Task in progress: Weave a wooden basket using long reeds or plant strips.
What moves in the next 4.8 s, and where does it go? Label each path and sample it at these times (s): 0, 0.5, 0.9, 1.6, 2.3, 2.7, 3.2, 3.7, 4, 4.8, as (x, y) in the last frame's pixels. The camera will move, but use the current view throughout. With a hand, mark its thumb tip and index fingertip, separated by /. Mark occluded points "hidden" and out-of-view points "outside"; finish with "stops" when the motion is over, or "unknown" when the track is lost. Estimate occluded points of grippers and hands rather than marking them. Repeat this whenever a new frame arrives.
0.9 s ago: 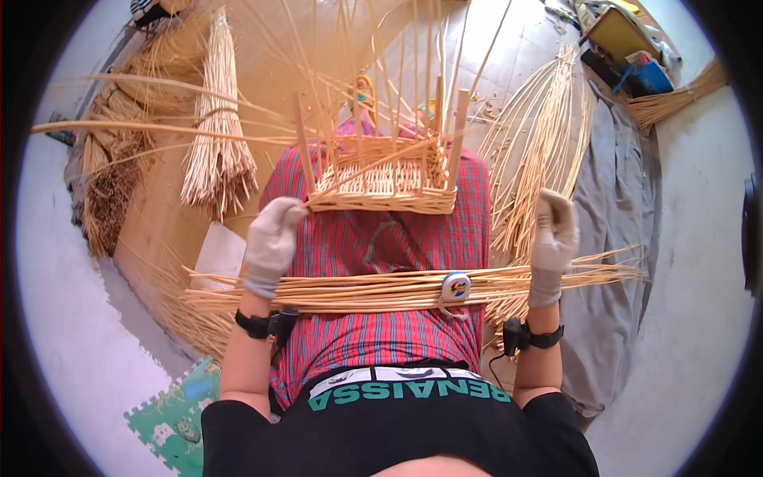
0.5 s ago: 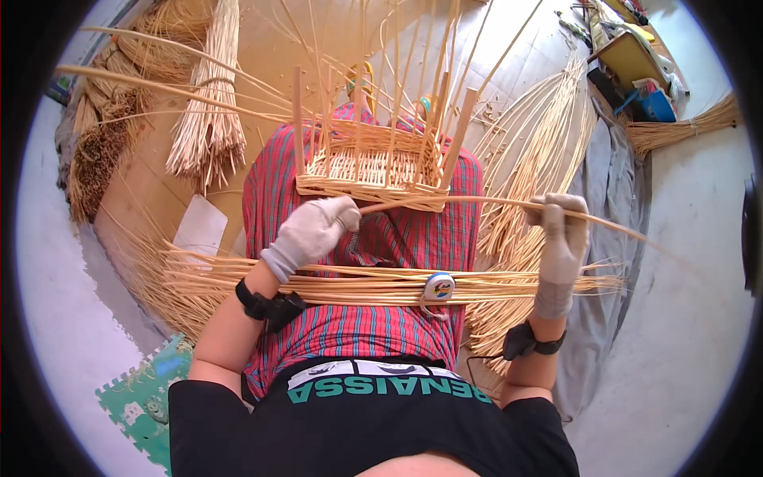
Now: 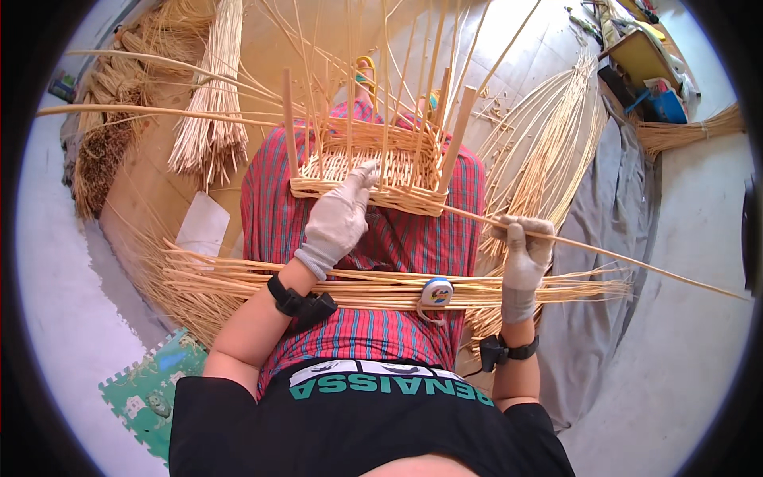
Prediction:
long weaving reed: (554, 238) (439, 80) (524, 182) (523, 151) (248, 261) (248, 127) (166, 129) stops
left hand: (363, 193)/(371, 165) (420, 183)/(417, 192) (420, 183)/(418, 177) (427, 200)/(429, 136) (413, 187)/(404, 150) (352, 144)/(361, 157) (540, 122)/(539, 82) (286, 131)/(283, 115) (289, 123)/(297, 136) (354, 176)/(393, 156)
right hand: (512, 224)/(522, 222) (450, 87)/(453, 53) (524, 159)/(511, 150) (524, 131)/(498, 125) (417, 160)/(423, 132) (410, 191)/(425, 171) (428, 158)/(440, 144) (436, 105)/(433, 104) (461, 109)/(450, 127) (399, 195)/(393, 170)

